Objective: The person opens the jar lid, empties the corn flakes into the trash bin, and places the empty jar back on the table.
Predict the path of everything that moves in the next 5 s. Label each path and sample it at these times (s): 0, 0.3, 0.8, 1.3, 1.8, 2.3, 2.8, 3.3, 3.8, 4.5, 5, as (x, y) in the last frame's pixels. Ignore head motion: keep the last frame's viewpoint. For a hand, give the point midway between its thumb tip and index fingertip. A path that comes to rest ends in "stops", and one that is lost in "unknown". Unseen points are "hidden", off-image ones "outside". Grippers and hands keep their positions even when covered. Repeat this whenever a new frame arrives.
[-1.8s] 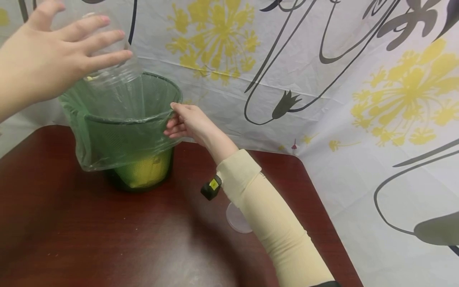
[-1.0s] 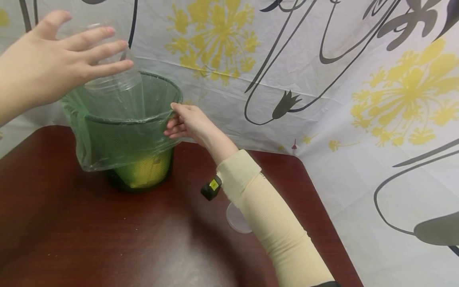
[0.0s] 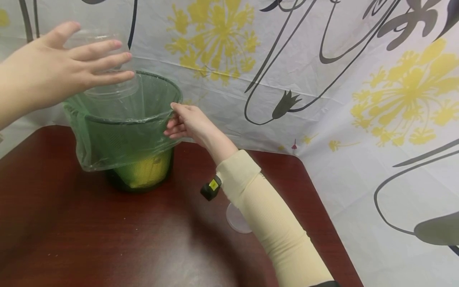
wide clear plastic jar: (106, 64) (105, 64) (100, 69) (90, 73) (96, 70) (115, 70) (102, 71) (90, 73) (91, 73) (94, 64) (83, 58)
left hand: (102, 60) (101, 61) (97, 65) (87, 71) (94, 69) (113, 71) (100, 73) (90, 74) (91, 70) (92, 63) (84, 56)

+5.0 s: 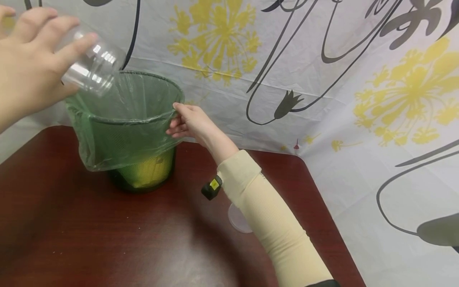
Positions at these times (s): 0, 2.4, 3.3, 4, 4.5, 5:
wide clear plastic jar: (87, 59) (21, 107) hidden hidden hidden (54, 164)
left hand: (88, 58) (16, 106) unknown

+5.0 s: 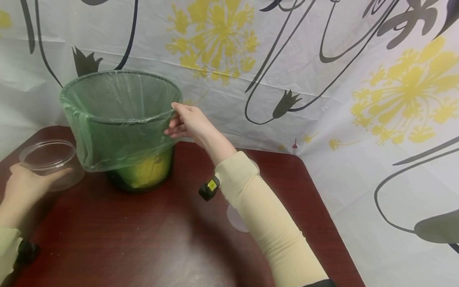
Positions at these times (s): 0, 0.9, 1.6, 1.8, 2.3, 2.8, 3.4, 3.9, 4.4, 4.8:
left hand: (49, 167) (51, 168) (52, 182) (53, 187) (65, 193) (93, 192) (136, 191) (155, 183) (172, 179) (180, 178)
right hand: (175, 107) (174, 109) (176, 110) (176, 110) (186, 110) (199, 117) (220, 135) (235, 147) (242, 159) (243, 164)

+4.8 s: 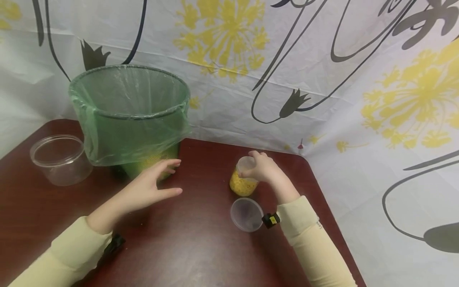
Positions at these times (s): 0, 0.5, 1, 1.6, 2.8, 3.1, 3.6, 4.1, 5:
small lidded jar of corn flakes: (245, 177) (245, 177) (243, 178) (236, 178) (218, 187) (214, 193) (209, 202) (204, 210) (199, 214)
left hand: (185, 175) (193, 175) (196, 173) (199, 172) (212, 187) (217, 192) (215, 202) (210, 210) (205, 214)
right hand: (249, 163) (248, 165) (247, 166) (239, 165) (222, 176) (217, 182) (212, 192) (206, 202) (201, 209)

